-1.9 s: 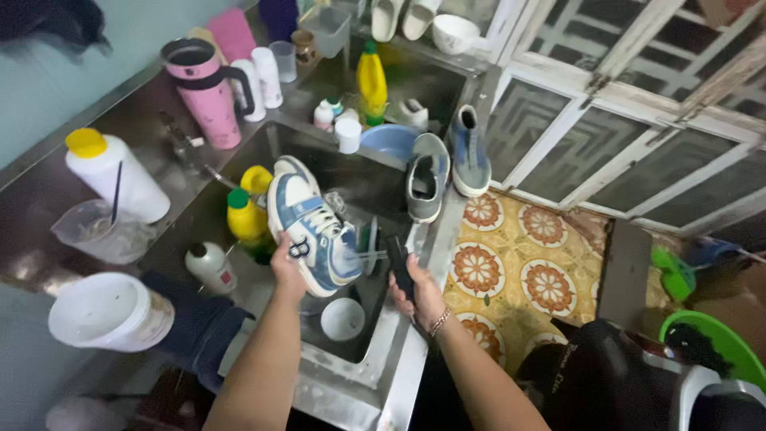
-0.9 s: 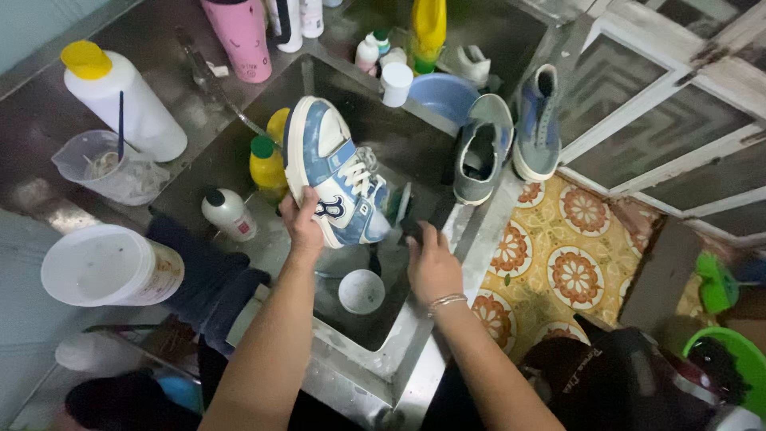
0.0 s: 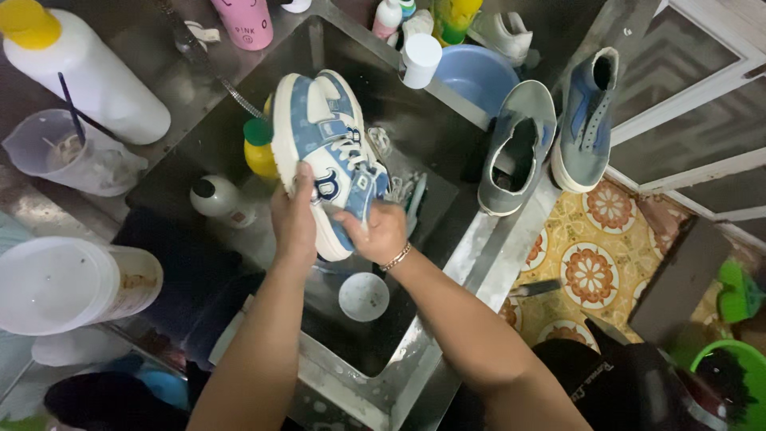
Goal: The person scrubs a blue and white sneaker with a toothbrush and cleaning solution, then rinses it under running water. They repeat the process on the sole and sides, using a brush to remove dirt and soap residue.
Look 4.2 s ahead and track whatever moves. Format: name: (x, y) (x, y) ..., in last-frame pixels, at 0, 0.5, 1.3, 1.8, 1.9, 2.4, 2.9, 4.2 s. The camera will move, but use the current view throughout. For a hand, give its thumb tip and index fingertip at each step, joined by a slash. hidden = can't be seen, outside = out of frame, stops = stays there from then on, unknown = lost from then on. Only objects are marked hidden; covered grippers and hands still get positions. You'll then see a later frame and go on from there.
blue and white sneaker: (323, 168) (334, 158) (375, 159) (368, 182) stops
left hand: (301, 165)/(309, 160) (332, 176)/(327, 163) (368, 199)/(340, 147) (329, 185)/(334, 198) (317, 185)/(315, 190) (354, 176)/(345, 186) (348, 148)/(349, 168) (351, 152)/(354, 166)
right hand: (336, 219)/(333, 209) (370, 188)/(365, 198) (422, 153)/(381, 159) (400, 156)/(373, 149) (391, 157)/(370, 152) (380, 157)/(368, 163) (382, 162)/(364, 168) (385, 155)/(368, 160)

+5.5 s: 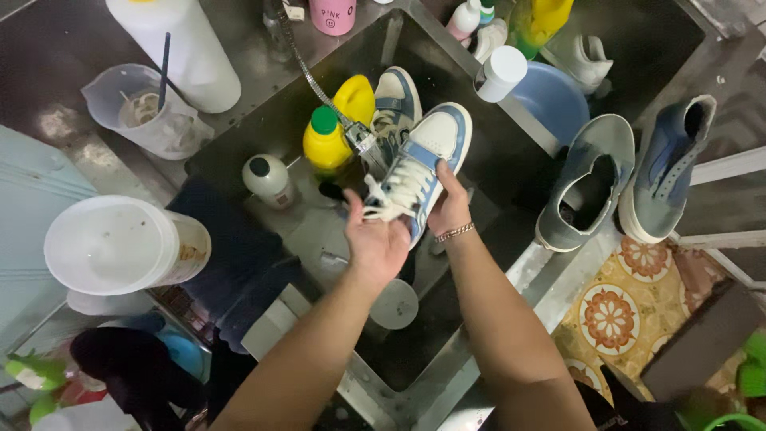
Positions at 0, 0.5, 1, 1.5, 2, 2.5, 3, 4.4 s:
blue and white sneaker: (419, 171) (401, 179) (400, 174) (401, 171) (400, 172) (400, 168) (402, 168) (416, 180)
left hand: (352, 192)/(391, 182) (367, 176)/(388, 173) (368, 162)/(393, 159) (382, 164)/(393, 166) (371, 159)/(391, 156) (384, 160)/(401, 158) (382, 156)/(398, 156) (396, 169)/(402, 167)
right hand: (443, 163)/(420, 157) (414, 160)/(394, 163) (418, 160)/(421, 163) (391, 173)/(421, 176) (391, 165)/(416, 173) (397, 161)/(409, 168) (397, 164)/(410, 172) (404, 171)/(419, 176)

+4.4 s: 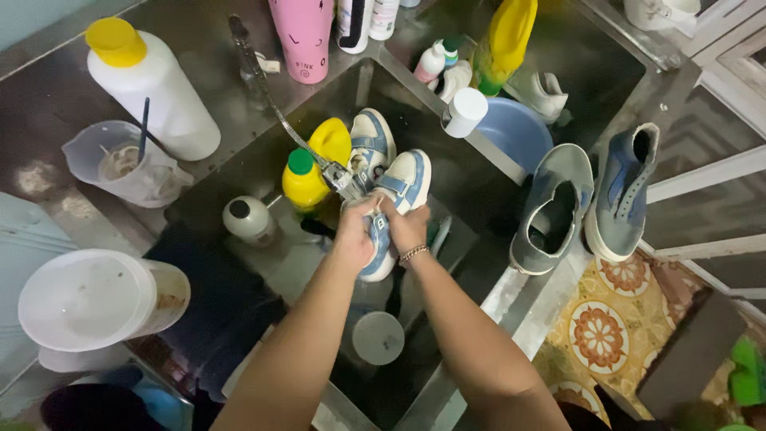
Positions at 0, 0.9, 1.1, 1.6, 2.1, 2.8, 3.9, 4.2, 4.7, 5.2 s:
blue and white sneaker: (393, 206) (386, 206) (378, 207) (385, 198) (395, 190) (428, 174) (376, 225) (367, 237) (370, 260) (370, 231)
left hand: (373, 197)/(378, 195) (369, 194)/(378, 197) (378, 207)/(383, 209) (352, 220)/(346, 236) (356, 215)/(360, 215) (367, 215)/(377, 193) (347, 217)/(353, 218) (331, 201)/(344, 208) (356, 194)/(348, 200) (354, 198)/(362, 201)
right hand: (380, 198)/(395, 202) (382, 199)/(391, 201) (382, 205)/(382, 202) (392, 194)/(412, 194) (401, 190)/(425, 189) (435, 191)/(482, 170) (379, 205)/(389, 216) (371, 208)/(373, 215) (356, 227)/(350, 240) (369, 218)/(377, 208)

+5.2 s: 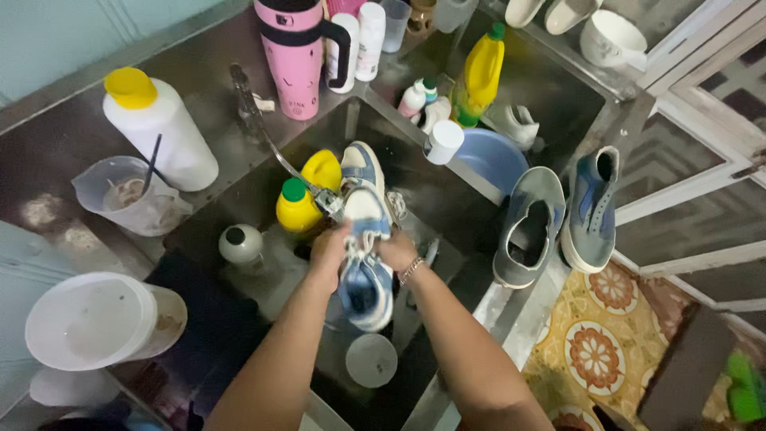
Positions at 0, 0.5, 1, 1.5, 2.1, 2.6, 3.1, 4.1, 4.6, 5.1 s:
blue and white sneaker: (365, 257) (385, 215) (397, 211) (422, 206) (379, 280) (377, 287) (373, 297) (393, 308) (368, 315) (331, 323)
left hand: (349, 227)/(358, 230) (350, 243)/(351, 243) (351, 245)/(355, 236) (365, 243)/(371, 213) (369, 232)/(376, 213) (371, 228)/(377, 213) (365, 223)/(372, 212) (301, 127)/(290, 109) (343, 167)/(321, 158) (321, 320)/(306, 257)
right hand: (364, 244)/(372, 236) (389, 211)/(409, 213) (399, 209)/(418, 210) (412, 211)/(447, 196) (391, 291)/(413, 242) (391, 303)/(407, 257) (386, 306)/(424, 254) (410, 296)/(399, 275) (384, 321)/(387, 272) (390, 252)/(376, 247)

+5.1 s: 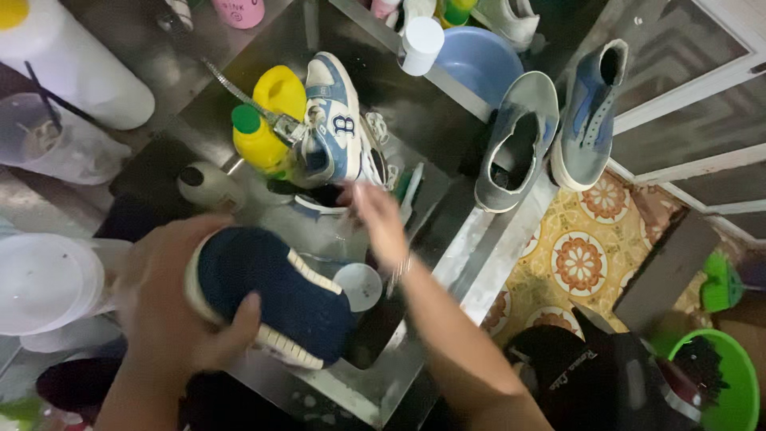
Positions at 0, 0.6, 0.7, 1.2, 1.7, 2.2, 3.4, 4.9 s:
blue and white sneaker: (269, 293) (252, 418) outside outside outside outside outside outside
white and green scrub brush: (409, 192) (382, 217) (382, 208) (399, 356) (401, 410) (390, 399) (419, 418) outside
left hand: (259, 290)/(228, 222) (249, 430)/(230, 346) outside/(235, 359) (267, 418)/(314, 375) outside/(340, 424) outside/(346, 416) outside outside
right hand: (357, 192)/(343, 186) (380, 180)/(400, 159) (374, 177)/(395, 159) (396, 382)/(404, 352) outside/(404, 407) (385, 418)/(385, 393) outside/(427, 417) outside

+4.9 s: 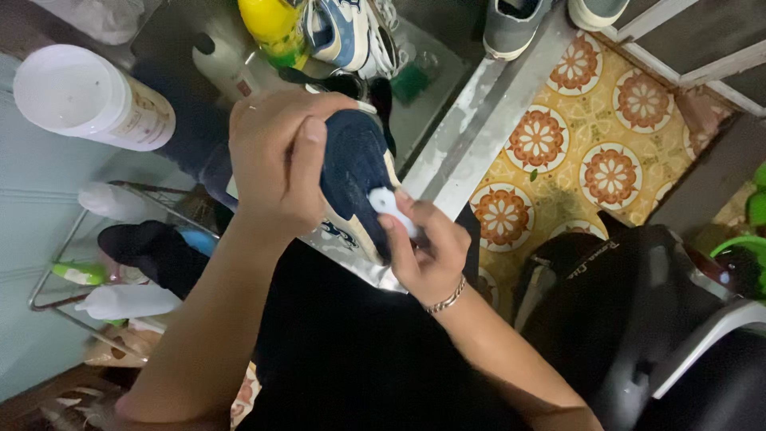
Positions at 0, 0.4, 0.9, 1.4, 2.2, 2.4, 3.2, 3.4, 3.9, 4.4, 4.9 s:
blue and white sneaker: (353, 186) (348, 180) (307, 179) (311, 212) (357, 222) (366, 217) (387, 225) (386, 221) (388, 222) (388, 211) (390, 213)
white and green scrub brush: (394, 213) (388, 210) (413, 211) (389, 211) (435, 238) (426, 244) (414, 247) (435, 244) (431, 259) (423, 247) (434, 255)
left hand: (323, 123)/(355, 108) (306, 129)/(338, 115) (211, 116)/(262, 107) (263, 219)/(239, 179) (357, 276)/(305, 222) (365, 271)/(315, 217) (382, 271)/(347, 235) (383, 276)/(341, 233) (384, 273)/(344, 234) (384, 261)/(342, 229) (392, 267)/(349, 231)
right hand: (384, 212)/(403, 197) (381, 211)/(396, 197) (409, 216)/(418, 200) (385, 220)/(391, 204) (430, 243)/(437, 227) (420, 250)/(428, 235) (408, 251)/(417, 240) (428, 247)/(433, 236) (422, 260)/(435, 253) (423, 249)/(431, 243) (426, 260)/(438, 248)

